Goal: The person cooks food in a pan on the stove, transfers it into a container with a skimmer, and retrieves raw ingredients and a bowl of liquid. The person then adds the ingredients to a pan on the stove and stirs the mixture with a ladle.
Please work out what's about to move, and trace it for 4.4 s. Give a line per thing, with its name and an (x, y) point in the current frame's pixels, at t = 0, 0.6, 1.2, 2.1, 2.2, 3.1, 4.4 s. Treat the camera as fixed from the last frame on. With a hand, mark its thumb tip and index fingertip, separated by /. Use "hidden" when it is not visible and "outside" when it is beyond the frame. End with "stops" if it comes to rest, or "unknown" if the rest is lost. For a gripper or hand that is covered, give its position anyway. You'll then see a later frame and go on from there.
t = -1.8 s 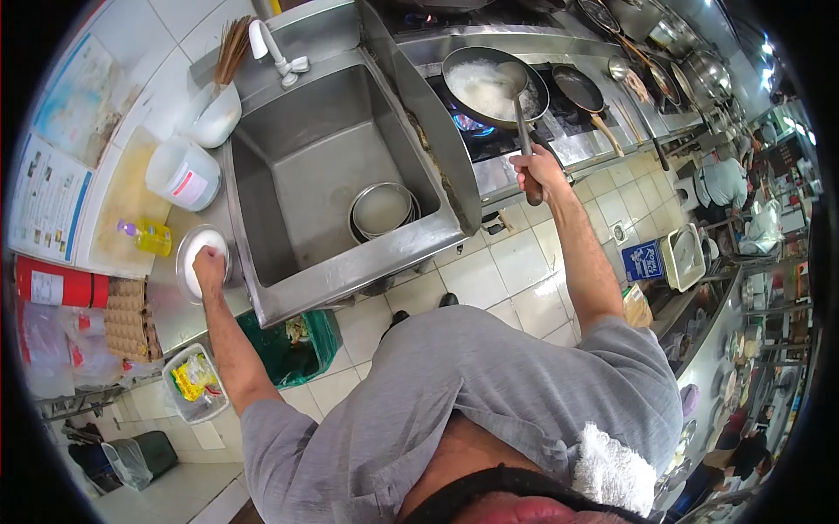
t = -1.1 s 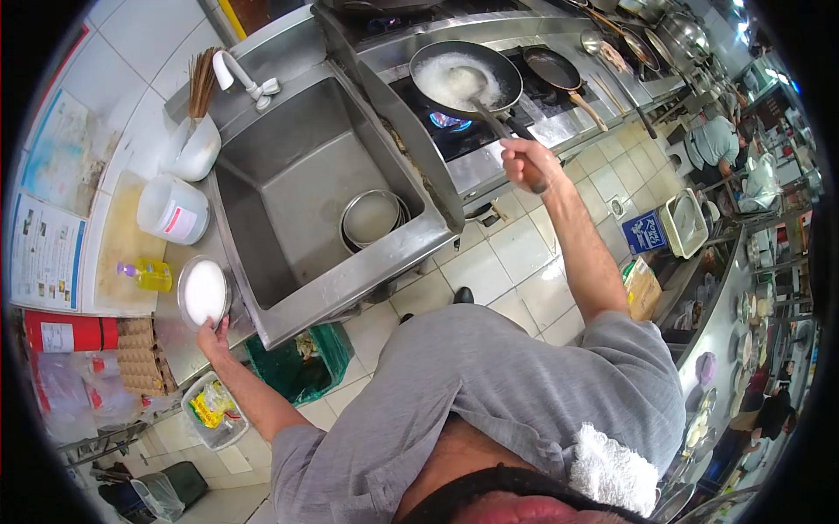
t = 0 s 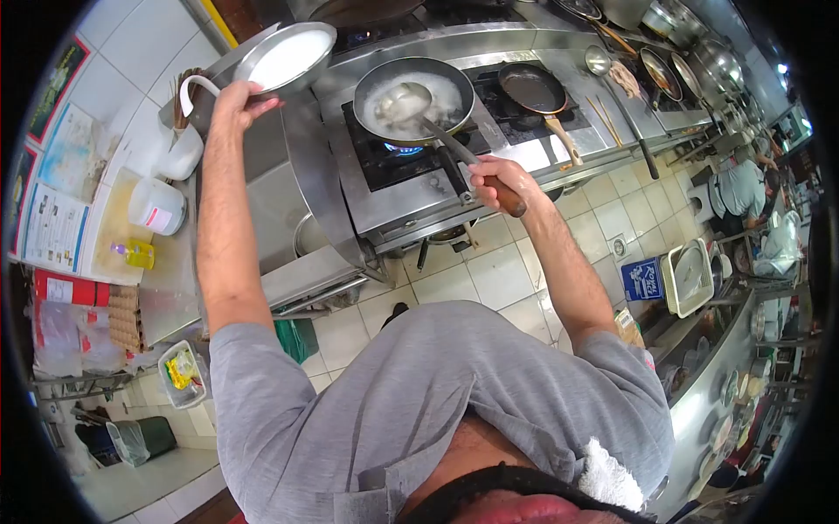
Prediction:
long steel ladle with wooden handle: (448, 141) (443, 157) (436, 152) (439, 151) (441, 154) (434, 157) (435, 137)
steel bowl of white slurry: (286, 60) (328, 61) (327, 55) (342, 56) (342, 55) (337, 62) (176, 150)
left hand: (258, 86)/(261, 87) (301, 76)/(299, 69) (300, 74)/(297, 66) (316, 75)/(313, 66) (316, 77)/(312, 66) (310, 77)/(307, 64) (161, 180)/(166, 176)
right hand: (473, 170)/(467, 163) (443, 201)/(451, 178) (451, 175)/(449, 170) (452, 176)/(454, 164) (446, 192)/(454, 170) (435, 205)/(446, 186) (444, 184)/(453, 162)

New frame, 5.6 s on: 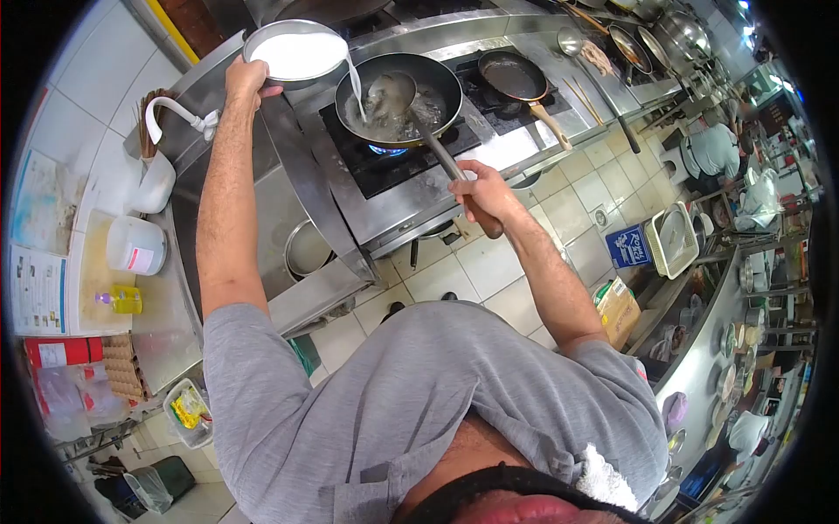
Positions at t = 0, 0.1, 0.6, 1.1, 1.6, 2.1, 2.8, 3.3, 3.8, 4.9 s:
long steel ladle with wooden handle: (434, 147) (439, 149) (441, 150) (448, 151) (456, 158) (489, 149) (710, 309) (725, 377) (714, 411) (718, 402)
steel bowl of white slurry: (295, 54) (291, 54) (193, 96) (162, 288) hidden hidden hidden hidden hidden hidden
left hand: (265, 70)/(263, 55) (261, 72)/(258, 59) (172, 142)/(176, 133) (186, 274)/(188, 272) (240, 251)/(240, 251) (317, 303)/(314, 301) (544, 256)/(543, 254) (703, 315)/(701, 314) (729, 377)/(725, 376) (718, 374)/(723, 364)
right hand: (453, 188)/(453, 174) (446, 198)/(450, 183) (448, 199)/(453, 180) (454, 208)/(455, 198) (447, 204)/(450, 194) (493, 206)/(493, 189) (692, 350)/(689, 330) (712, 381)/(708, 380) (705, 413)/(700, 414) (701, 408)/(705, 413)

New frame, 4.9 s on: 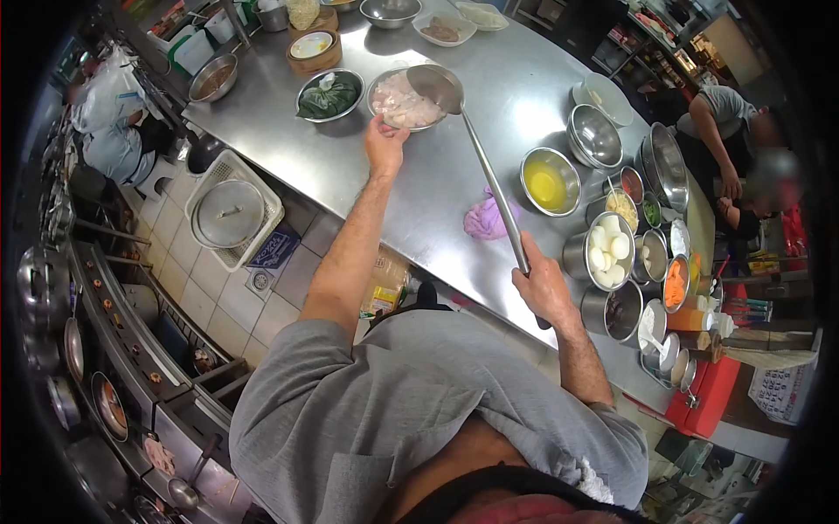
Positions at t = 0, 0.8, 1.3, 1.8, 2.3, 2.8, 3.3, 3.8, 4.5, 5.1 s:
long steel ladle with wooden handle: (490, 178) (474, 174) (458, 181) (464, 173) (453, 157) (465, 169) (488, 150) (511, 141) (305, 523) outside
clump of pale raw meat: (405, 107) (405, 116) (403, 112) (401, 111) (398, 106) (398, 110) (412, 87) (435, 73) outside outside
left hand: (407, 129)/(382, 115) (408, 130)/(385, 115) (410, 127)/(385, 112) (409, 125)/(386, 113) (403, 122)/(373, 109) (404, 124)/(383, 109) (405, 97)/(384, 79) (364, 86)/(378, 84) (270, 503)/(252, 472) (470, 505)/(469, 497)
right hand: (520, 273)/(524, 234) (519, 273)/(518, 225) (489, 269)/(484, 227) (486, 257)/(476, 226) (484, 238)/(482, 205) (499, 257)/(487, 220) (533, 207)/(500, 189) (561, 197)/(524, 181) (398, 513)/(356, 509) outside

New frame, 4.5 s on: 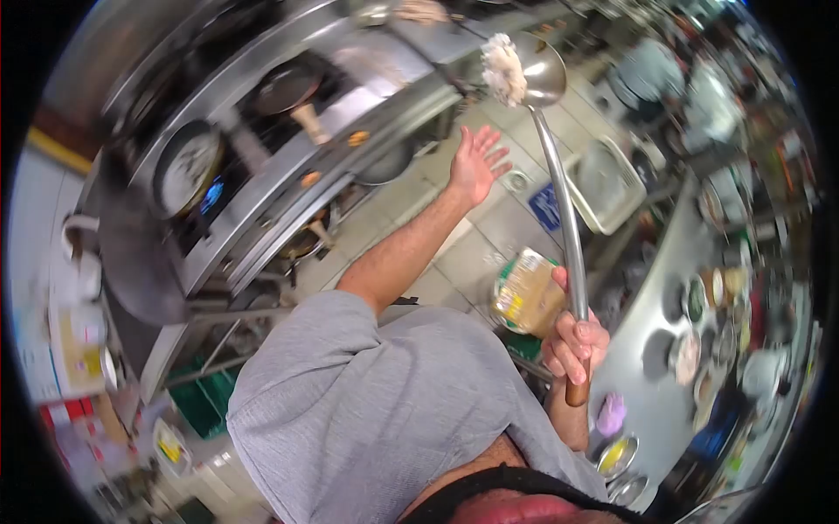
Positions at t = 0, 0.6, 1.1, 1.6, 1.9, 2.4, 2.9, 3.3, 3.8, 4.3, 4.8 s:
long steel ladle with wooden handle: (564, 196) (190, 189) (197, 175) (184, 191) (167, 212) (185, 196) (173, 208) (177, 204) (165, 211) (185, 204) (175, 209)
clump of pale raw meat: (503, 69) (149, 183) (164, 181) (150, 196) (136, 210) (161, 186) (141, 199) (135, 203) (132, 202) (136, 200) hidden
left hand: (463, 126)/(490, 128) (264, 336)/(271, 335) (301, 373)/(309, 376) (251, 353)/(256, 355) (244, 374)/(250, 379) (254, 358)/(259, 362) (251, 358)/(257, 363) (252, 353)/(255, 356) (251, 356)/(256, 361) (253, 360)/(257, 364) (174, 387)/(177, 387)
right hand: (584, 329)/(558, 269) (216, 216)/(214, 206) (237, 193)/(231, 184) (207, 229)/(210, 216) (188, 253)/(190, 232) (221, 218)/(214, 198) (199, 245)/(199, 222) (199, 243)/(201, 224) (179, 236)/(185, 227) (205, 249)/(206, 223) (187, 237)/(195, 219)

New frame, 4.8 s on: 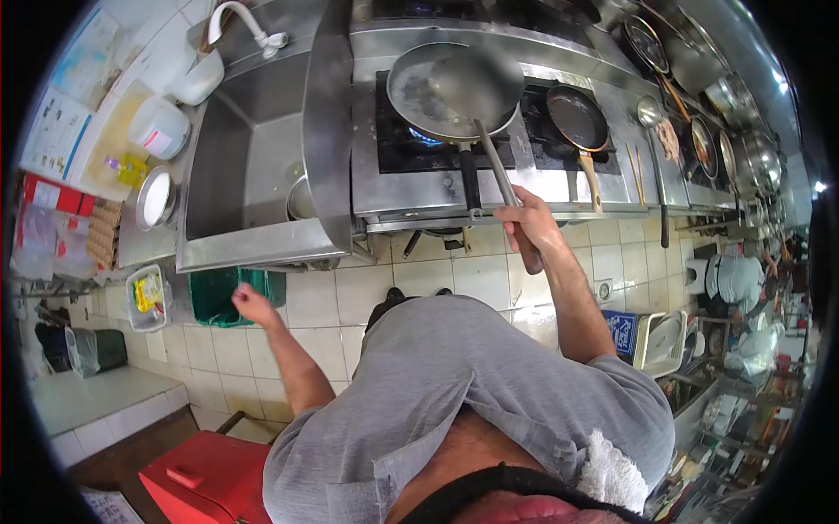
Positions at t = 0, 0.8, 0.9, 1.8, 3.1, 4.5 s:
long steel ladle with wooden handle: (496, 161) (399, 138) (411, 137) (411, 169) (424, 170) (449, 144)
left hand: (245, 285)/(247, 286) (172, 191)/(156, 185) (171, 193)/(155, 187) (166, 199)/(157, 194) (201, 175)/(195, 172) (169, 195)/(164, 190)
right hand: (502, 211)/(502, 191) (407, 181)/(411, 176) (416, 174)/(418, 170) (397, 226)/(425, 202) (405, 181)/(403, 186) (431, 201)/(448, 183)

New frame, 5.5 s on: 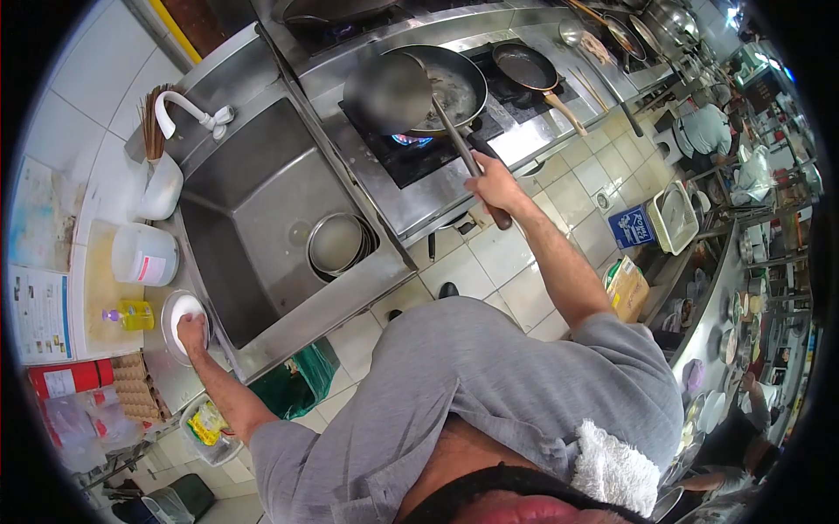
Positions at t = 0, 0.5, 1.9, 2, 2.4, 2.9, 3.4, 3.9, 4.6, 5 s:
long steel ladle with wooden handle: (455, 136) (456, 136) (481, 145) (466, 147) (469, 141) (485, 160) (459, 128) (460, 138) (462, 147) (470, 146)
left hand: (199, 316)/(188, 314) (196, 322)/(184, 317) (201, 327)/(183, 324) (201, 326)/(182, 325) (199, 319)/(188, 319) (203, 334)/(182, 329) (197, 336)/(179, 329) (197, 329)/(190, 324) (205, 323)/(195, 316) (198, 343)/(202, 342)
right hand: (471, 186)/(470, 162) (471, 180)/(472, 151) (489, 192)/(487, 170) (481, 184)/(477, 175) (485, 197)/(482, 168) (514, 215)/(510, 186) (474, 177)/(474, 146) (476, 172)/(470, 161) (468, 193)/(474, 165) (472, 197)/(475, 169)

